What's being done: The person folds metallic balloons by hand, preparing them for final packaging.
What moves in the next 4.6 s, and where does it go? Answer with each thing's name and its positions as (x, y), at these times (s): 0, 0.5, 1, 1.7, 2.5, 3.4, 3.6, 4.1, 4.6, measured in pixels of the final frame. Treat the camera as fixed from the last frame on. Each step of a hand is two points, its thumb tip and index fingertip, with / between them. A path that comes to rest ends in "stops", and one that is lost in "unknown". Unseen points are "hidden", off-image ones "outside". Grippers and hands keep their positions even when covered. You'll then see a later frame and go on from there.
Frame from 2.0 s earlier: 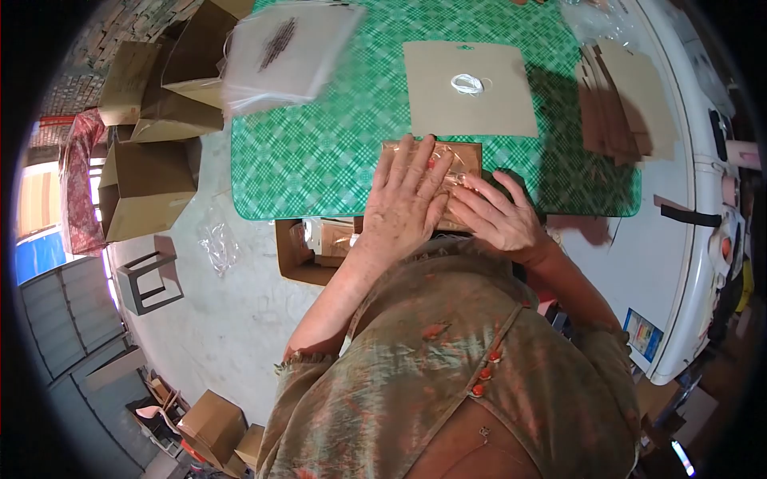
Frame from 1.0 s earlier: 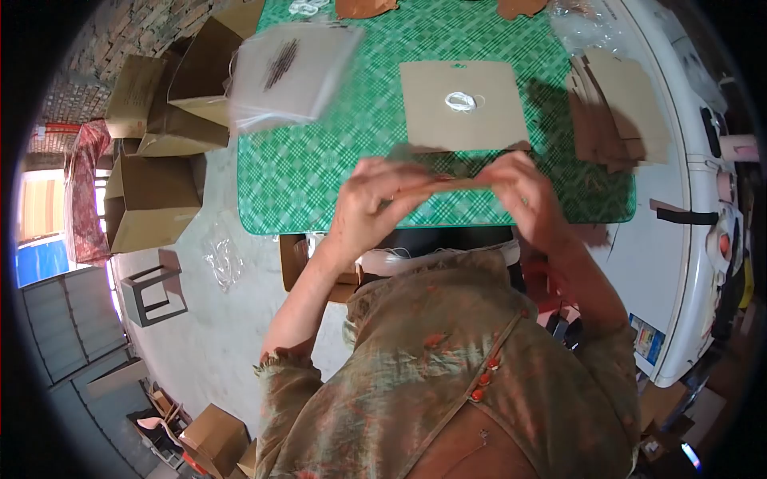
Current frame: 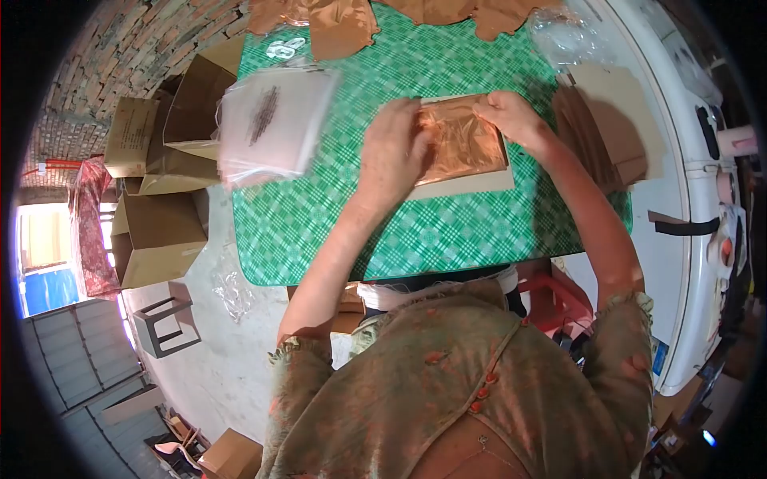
copper foil balloon: (457, 140) (456, 140) (455, 143) (452, 201) (446, 198) stops
beige cardboard backing card: (455, 148) (455, 148) (451, 151) (453, 203) (446, 200) stops
left hand: (429, 137)/(417, 105) (447, 152)/(435, 116) (446, 152)/(437, 116) (442, 204)/(442, 164) (402, 193)/(405, 161) (400, 194)/(409, 166) (403, 197)/(412, 169) (405, 202)/(414, 173) (413, 211)/(422, 177)
right hand: (471, 107)/(485, 121) (484, 106)/(496, 112) (472, 132)/(474, 98) (456, 204)/(462, 154) (431, 217)/(438, 168) (433, 218)/(431, 170) (432, 219)/(428, 171) stops

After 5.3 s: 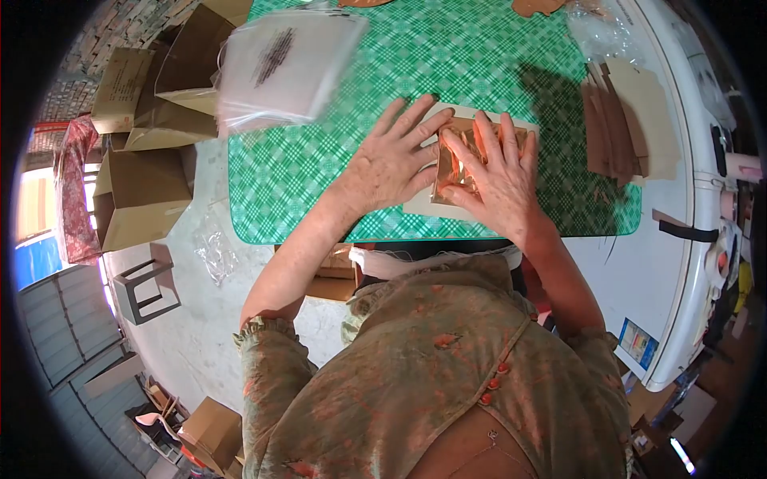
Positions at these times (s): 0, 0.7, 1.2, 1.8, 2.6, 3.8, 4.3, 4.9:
copper foil balloon: (475, 162) (475, 164) (476, 165) (476, 166) (480, 168) (507, 169) stops
left hand: (440, 172)/(449, 144) (432, 176)/(435, 148) (439, 141)/(448, 113) (439, 143)/(450, 104) (419, 147)/(438, 122) (486, 146)/(469, 101) (502, 172)/(501, 125) (511, 182)/(506, 130)
right hand: (447, 189)/(448, 135) (444, 187)/(448, 133) (442, 192)/(447, 133) (441, 194)/(447, 136) (439, 209)/(442, 159) (433, 225)/(437, 176) (537, 206)/(544, 177) (532, 196)/(532, 160)

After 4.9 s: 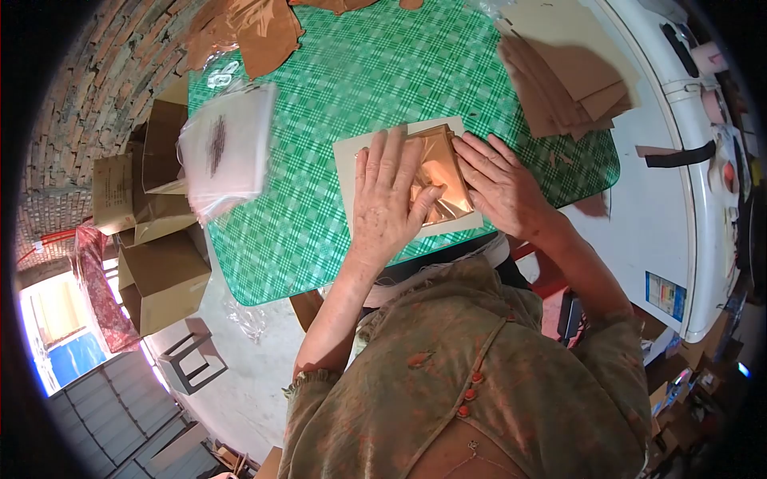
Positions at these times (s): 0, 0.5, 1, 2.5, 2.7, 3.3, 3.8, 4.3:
copper foil balloon: (434, 177) (434, 177) (434, 178) (384, 126) (389, 126) stops
left hand: (440, 188)/(417, 138) (443, 193)/(423, 144) (444, 194)/(426, 145) (344, 96)/(337, 83) (345, 97)/(322, 75) (385, 143)/(378, 98) (409, 189)/(401, 121) (405, 175)/(397, 120)
right hand: (474, 190)/(458, 155) (466, 188)/(453, 166) (467, 180)/(449, 159) (404, 69)/(408, 64) (402, 60)/(410, 49) (460, 114)/(447, 100) (450, 152)/(431, 134) (432, 134)/(420, 120)

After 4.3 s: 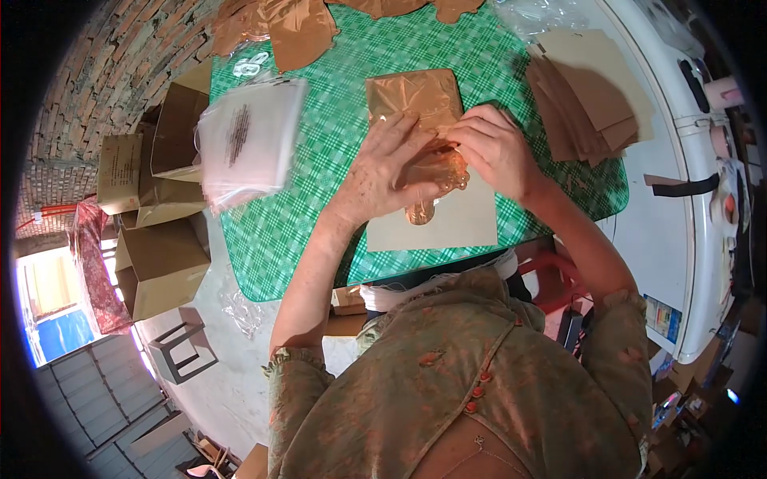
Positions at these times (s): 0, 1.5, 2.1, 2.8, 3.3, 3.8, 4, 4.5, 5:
copper foil balloon: (424, 141) (423, 121) (423, 123) (423, 130) (422, 139) (419, 141) (415, 142) stops
left hand: (433, 185)/(431, 132) (416, 139)/(410, 143) (425, 147)/(430, 134) (423, 160)/(433, 138) (410, 166)/(431, 136) (406, 164)/(423, 133) (376, 161)/(364, 117) (364, 160)/(367, 138) (374, 164)/(376, 145)
right hand: (463, 149)/(454, 134) (405, 201)/(432, 151) (385, 206)/(413, 159) (403, 224)/(413, 190) (443, 104)/(429, 75) (425, 118)/(419, 81) stops

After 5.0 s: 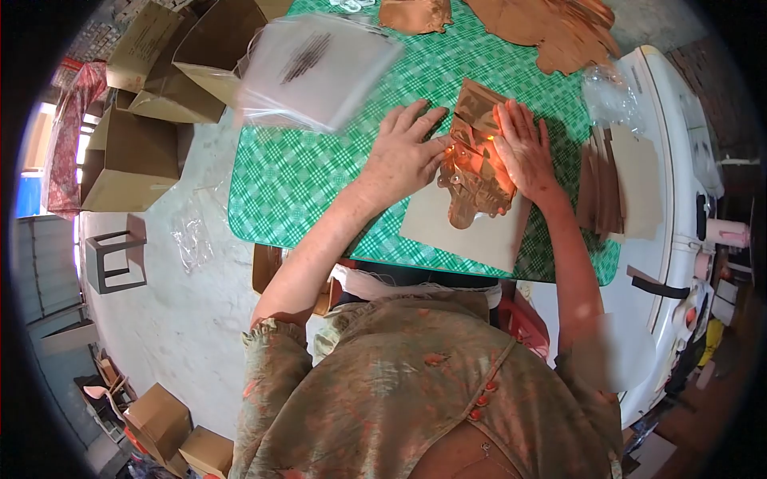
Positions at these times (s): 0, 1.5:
left hand: (441, 155)/(451, 140) (480, 129)/(471, 113)

